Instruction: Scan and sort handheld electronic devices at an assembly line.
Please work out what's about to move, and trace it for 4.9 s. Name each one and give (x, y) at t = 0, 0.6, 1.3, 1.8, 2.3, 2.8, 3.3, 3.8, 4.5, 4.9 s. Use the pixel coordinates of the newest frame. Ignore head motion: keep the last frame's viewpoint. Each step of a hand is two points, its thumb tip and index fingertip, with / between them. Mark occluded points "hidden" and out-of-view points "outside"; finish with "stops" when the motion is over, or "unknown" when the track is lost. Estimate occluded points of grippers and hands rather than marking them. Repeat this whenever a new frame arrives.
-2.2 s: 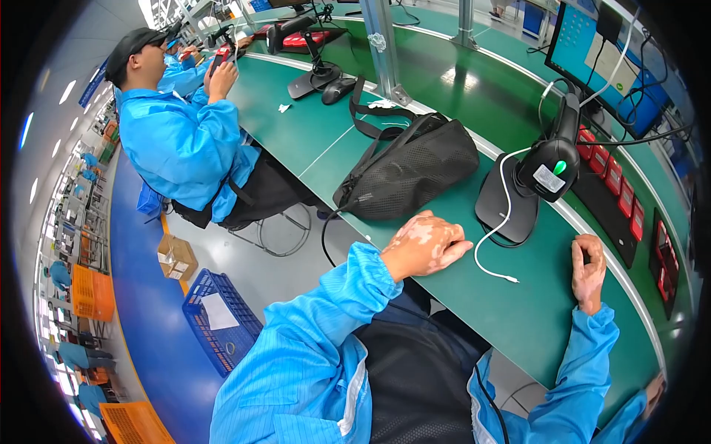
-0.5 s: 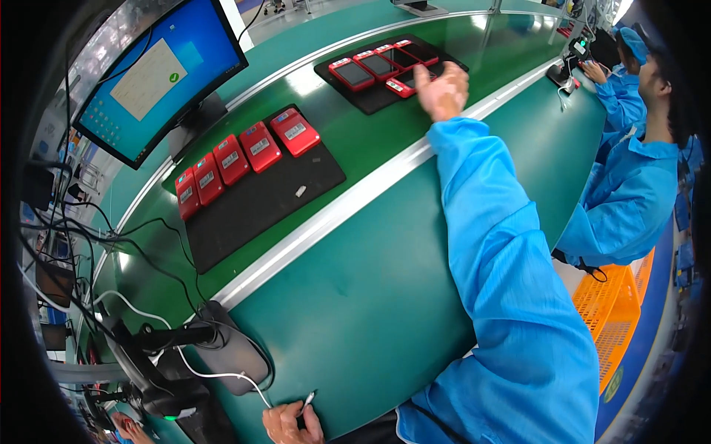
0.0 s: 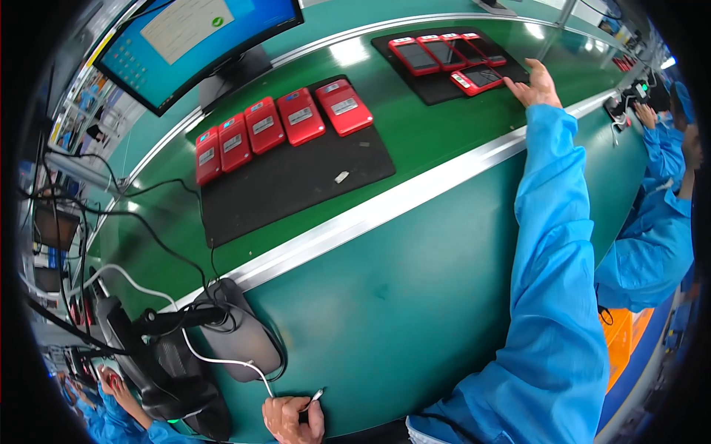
white charging cable: (206, 359) (208, 359) (257, 371) (258, 374) (262, 375) (254, 378) (253, 378) (254, 381) (247, 385) outside
black tray mat: (450, 67) (458, 67) (515, 148) (533, 273) (477, 303) (419, 295) stops
red handheld device: (413, 55) (414, 59) (458, 131) (475, 254) (391, 306) (344, 309) (344, 309) (344, 309) (302, 305) (312, 364)
red handheld device: (441, 52) (441, 58) (495, 133) (526, 259) (450, 303) (391, 305) stops
red handheld device: (464, 50) (467, 57) (526, 130) (556, 247) (494, 275) (443, 266) stops
red handheld device: (484, 49) (491, 57) (551, 128) (581, 235) (532, 252) (487, 237) stops
red handheld device: (477, 79) (474, 85) (525, 171) (531, 295) (481, 332) (449, 312) (441, 325) (458, 324) stops
left hand: (311, 400)/(306, 401) (328, 402)/(319, 403) (326, 398)/(318, 400) (324, 399)/(316, 402) (328, 400)/(324, 401) (333, 401)/(329, 400) (331, 401)/(326, 403) (327, 402)/(322, 402) (314, 406)/(309, 403) outside
right hand: (522, 56)/(528, 69) (520, 81)/(514, 79) (571, 159)/(567, 155) (588, 268)/(586, 255) (560, 289)/(555, 271) (531, 296)/(555, 275) (440, 361)/(445, 326) (345, 326)/(368, 233) (293, 338)/(267, 261) (274, 344)/(279, 327)

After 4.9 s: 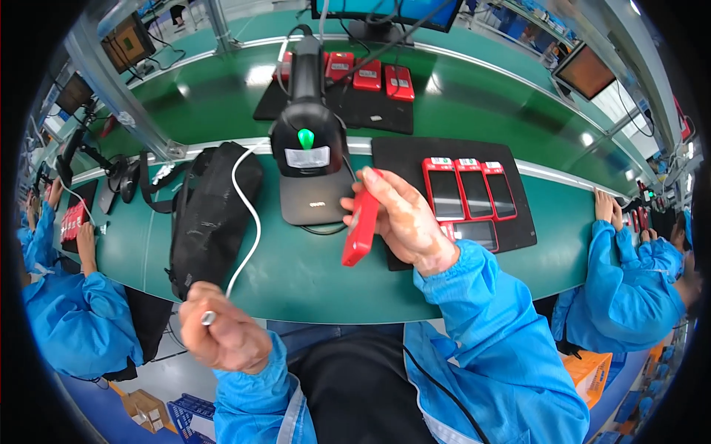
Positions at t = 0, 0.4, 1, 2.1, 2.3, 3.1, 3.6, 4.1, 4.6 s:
white charging cable: (253, 213) (284, 196) (298, 204) hidden hidden (269, 203) (283, 179) (284, 174) (287, 180)
red handheld device: (362, 220) (360, 215) (362, 208) (334, 201) (333, 201) (355, 217) (375, 208) stops
left hand: (213, 322)/(199, 300) (309, 257)/(307, 242) (326, 258)/(326, 249) (306, 233)/(292, 190) (304, 233)/(290, 189) (356, 266)/(342, 226) (366, 251)/(354, 218) (357, 246)/(346, 239) (358, 252)/(347, 245)
right hand: (369, 172)/(357, 178) (379, 163)/(363, 176) (374, 170)/(372, 174) (346, 228)/(350, 166) (346, 225)/(348, 165) (356, 195)/(373, 175) (391, 180)/(387, 166) (406, 174)/(395, 165) (398, 181)/(394, 168)

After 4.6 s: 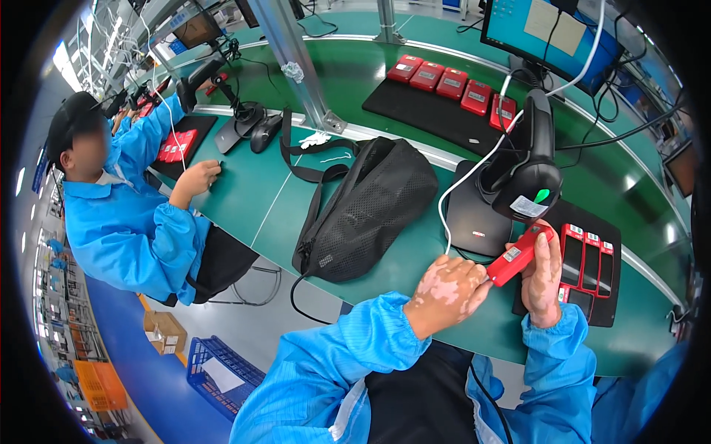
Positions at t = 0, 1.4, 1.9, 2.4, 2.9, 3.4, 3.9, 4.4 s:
white charging cable: (444, 198) (438, 193) (419, 201) (431, 208) (433, 209) (440, 207) (469, 219) (443, 205)
red handheld device: (519, 254) (518, 253) (516, 242) (541, 250) (542, 234) stops
red handheld device: (571, 255) (571, 255) (571, 255) (571, 255) (566, 254) (592, 225) (534, 250) (526, 248)
left hand: (487, 286)/(480, 276) (483, 279)/(477, 273) (476, 272)/(477, 264) (475, 275)/(475, 269) (475, 277)/(478, 271) (478, 278)/(486, 268) (493, 276)/(499, 263) (478, 270)/(478, 263)
right hand: (542, 236)/(536, 220) (541, 233)/(534, 220) (533, 222)/(540, 215) (544, 219)/(550, 210) (551, 225)/(572, 217) (600, 200)/(607, 193) (557, 222)/(544, 214) (541, 230)/(543, 216)

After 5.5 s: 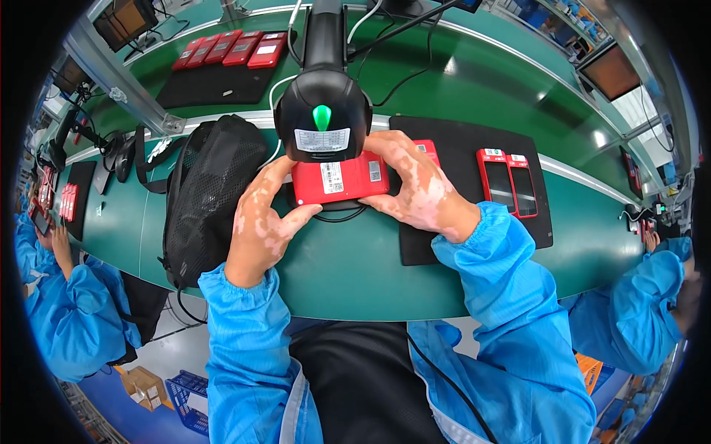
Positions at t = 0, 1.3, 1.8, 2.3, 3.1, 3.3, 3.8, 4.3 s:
white charging cable: (278, 144) (300, 153) (303, 151) (305, 158) (312, 187) (311, 180) stops
red handheld device: (339, 178) (392, 222) (396, 222) (398, 224) (405, 217) (402, 214) (401, 212) (528, 144)
left hand: (317, 211)/(292, 160) (385, 248)/(361, 211) (391, 254)/(365, 210) (386, 261)/(369, 215) (340, 248)/(355, 217) (338, 243)/(347, 222) (336, 239)/(346, 223) (342, 233)/(349, 224)
right hand: (364, 205)/(361, 144) (434, 213)/(441, 167) (439, 216)/(444, 170) (429, 227)/(442, 177) (401, 227)/(429, 174) (392, 225)/(427, 172) (392, 221)/(422, 170) (530, 126)/(522, 115)

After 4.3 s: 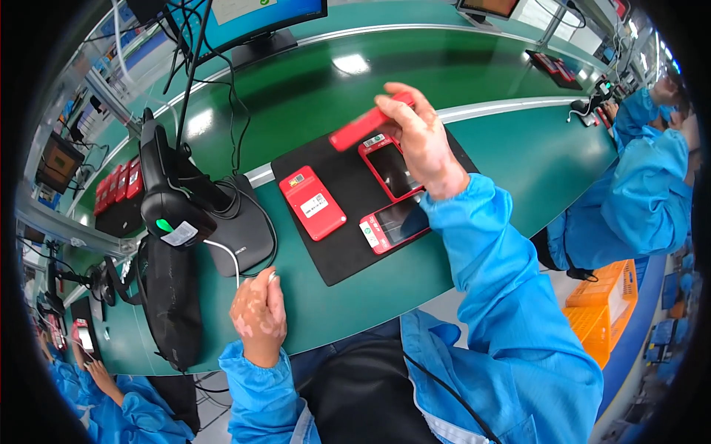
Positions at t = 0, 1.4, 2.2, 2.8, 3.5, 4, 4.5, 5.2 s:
white charging cable: (226, 249) (243, 229) (230, 249) (234, 247) (194, 241) (176, 197) hidden hidden
red handheld device: (370, 122) (337, 174) stops
red handheld device: (389, 166) (383, 160) (284, 214) (270, 228) (248, 240) (249, 245) (246, 257) (243, 244)
left hand: (273, 281)/(272, 271) (296, 259)/(290, 238) (276, 274)/(266, 258) (263, 272)/(259, 263) (251, 272)/(218, 241) (251, 284)/(226, 250) (248, 294)/(213, 253) (241, 276)/(210, 241)
right hand: (382, 99)/(381, 90) (378, 175)/(374, 125) (294, 166)/(288, 170) (277, 200)/(286, 179) (279, 251)/(248, 210) (263, 261)/(250, 198) (254, 279)/(239, 218) (260, 262)/(245, 208)

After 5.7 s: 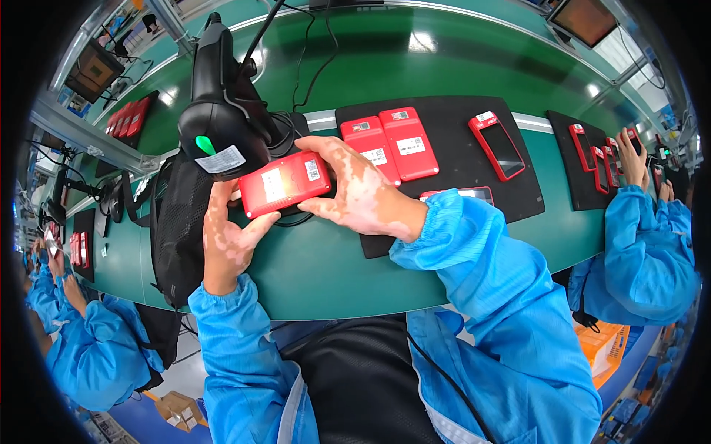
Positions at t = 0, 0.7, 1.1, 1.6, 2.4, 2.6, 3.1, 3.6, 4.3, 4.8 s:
white charging cable: hidden (239, 206) (240, 209) (235, 192) (235, 193) (236, 193) (238, 187) (231, 183) (216, 179) (222, 193)
red handheld device: (283, 183) (292, 225) (295, 218) (304, 215) (305, 214) (307, 213) (318, 209) (324, 222) (319, 208) (498, 103)
left hand: (272, 218)/(244, 170) (295, 267)/(253, 204) (299, 254)/(263, 202) (311, 252)/(276, 200) (312, 254)/(277, 204) (315, 253)/(278, 203) (325, 258)/(277, 206) (298, 264)/(281, 231) (297, 253)/(288, 229) (292, 248)/(290, 230)
right hand: (302, 208)/(299, 142) (282, 249)/(305, 161) (288, 226)/(309, 166) (301, 216)/(316, 161) (303, 213)/(316, 162) (307, 209)/(316, 161) (334, 197)/(335, 148) (341, 212)/(346, 157) (313, 209)/(336, 151) (527, 92)/(528, 83)

